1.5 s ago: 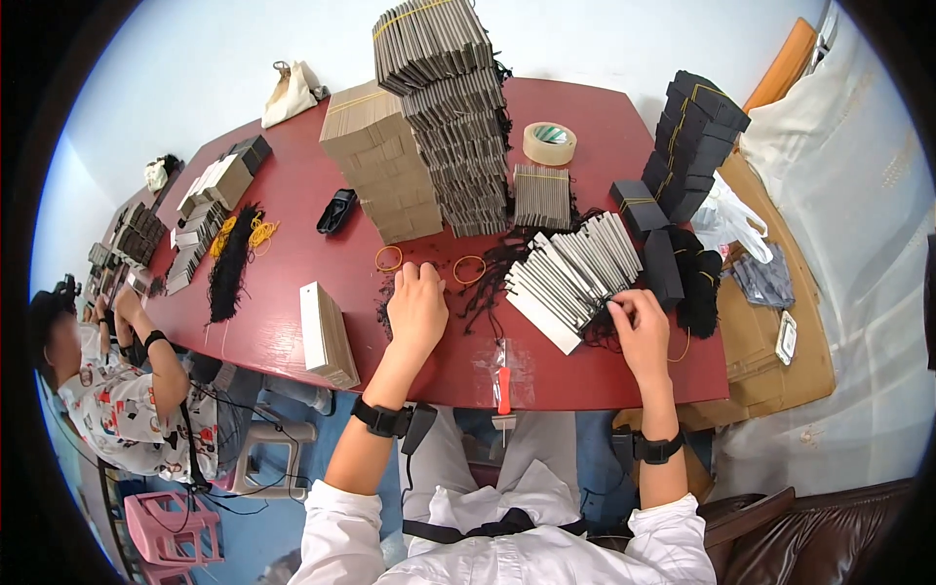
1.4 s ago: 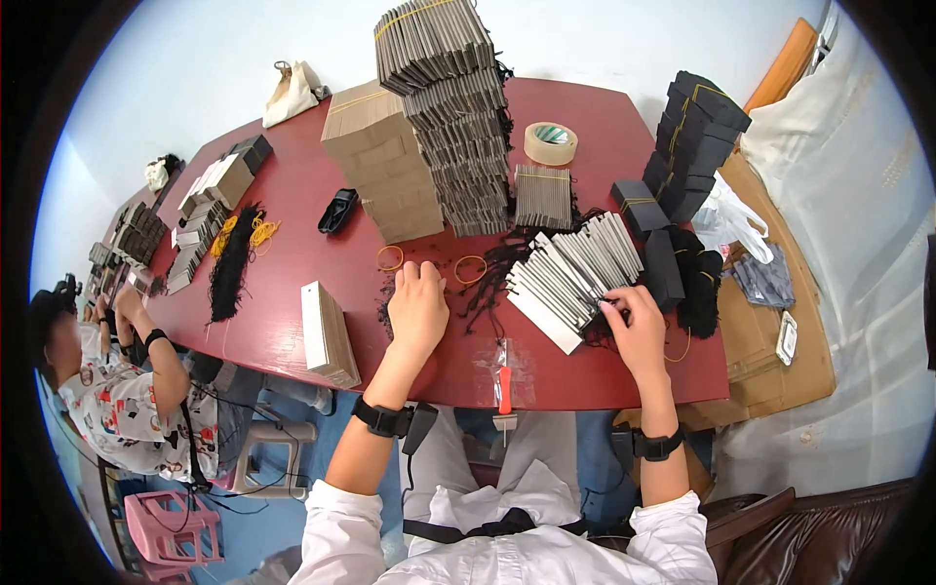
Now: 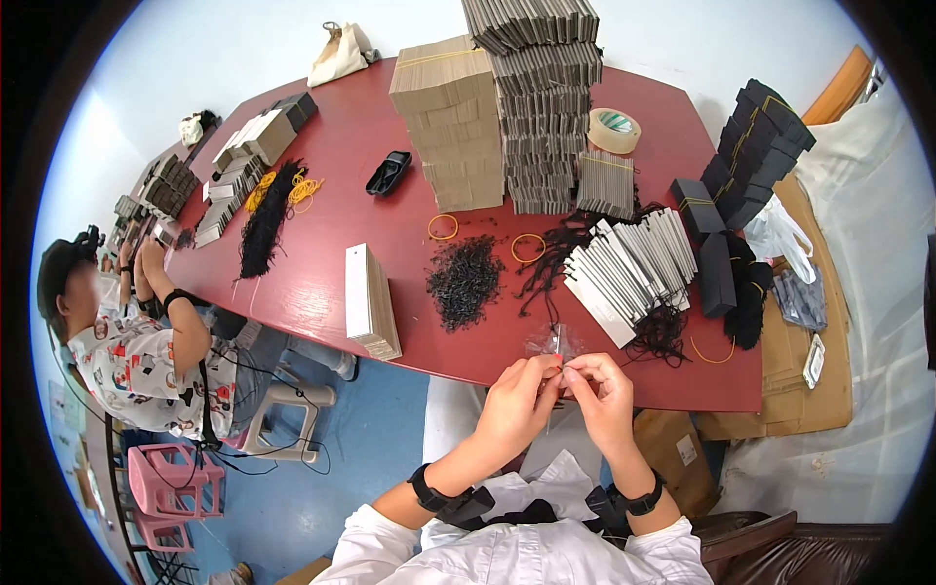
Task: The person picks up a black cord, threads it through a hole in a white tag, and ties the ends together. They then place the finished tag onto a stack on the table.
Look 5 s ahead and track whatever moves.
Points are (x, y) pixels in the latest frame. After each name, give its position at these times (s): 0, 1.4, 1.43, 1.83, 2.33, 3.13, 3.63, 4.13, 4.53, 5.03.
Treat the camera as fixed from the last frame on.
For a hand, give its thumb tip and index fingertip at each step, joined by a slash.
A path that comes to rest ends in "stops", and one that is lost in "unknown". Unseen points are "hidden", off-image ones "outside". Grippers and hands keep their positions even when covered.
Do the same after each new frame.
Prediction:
thin black cord: (557, 333) (545, 346) (538, 348) (574, 361) (580, 354) (610, 410) (596, 412) (575, 412) (580, 392) (577, 396)
small black plastic cord fastener: hidden hidden hidden hidden hidden hidden hidden hidden (583, 413) (584, 437)
left hand: (553, 381)/(553, 364) (481, 327)/(477, 331) (476, 331)/(471, 336) (511, 343)/(509, 343) (477, 331)/(475, 333) (586, 426)/(589, 423) (589, 406)/(597, 399) (568, 411)/(571, 407) (570, 415)/(577, 409) (577, 433)/(581, 432)
right hand: (569, 374)/(571, 366) (607, 371)/(609, 368) (603, 370)/(607, 369) (634, 369)/(630, 389) (668, 375)/(662, 369) (613, 374)/(618, 365) (605, 402)/(617, 401) (580, 400)/(581, 385) (597, 410)/(596, 406) (587, 437)/(590, 429)

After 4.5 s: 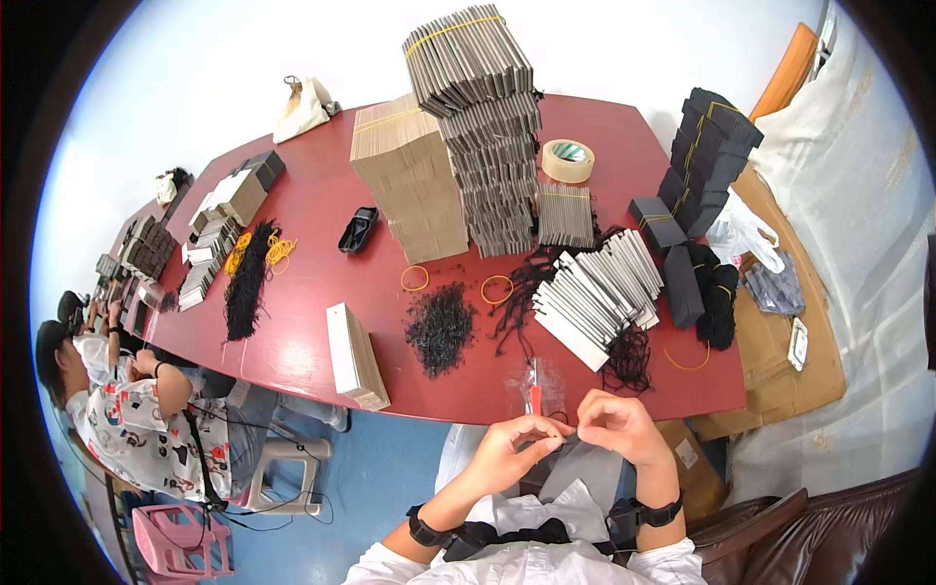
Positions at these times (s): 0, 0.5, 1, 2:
small black plastic cord fastener: (567, 437) (572, 459) (574, 464) hidden
left hand: (556, 441)/(561, 434) (565, 456)/(569, 455) (568, 463)/(569, 462) (566, 448)/(566, 450)
right hand: (580, 432)/(578, 429) (575, 458)/(577, 451) (575, 462)/(575, 453) (577, 450)/(580, 445)

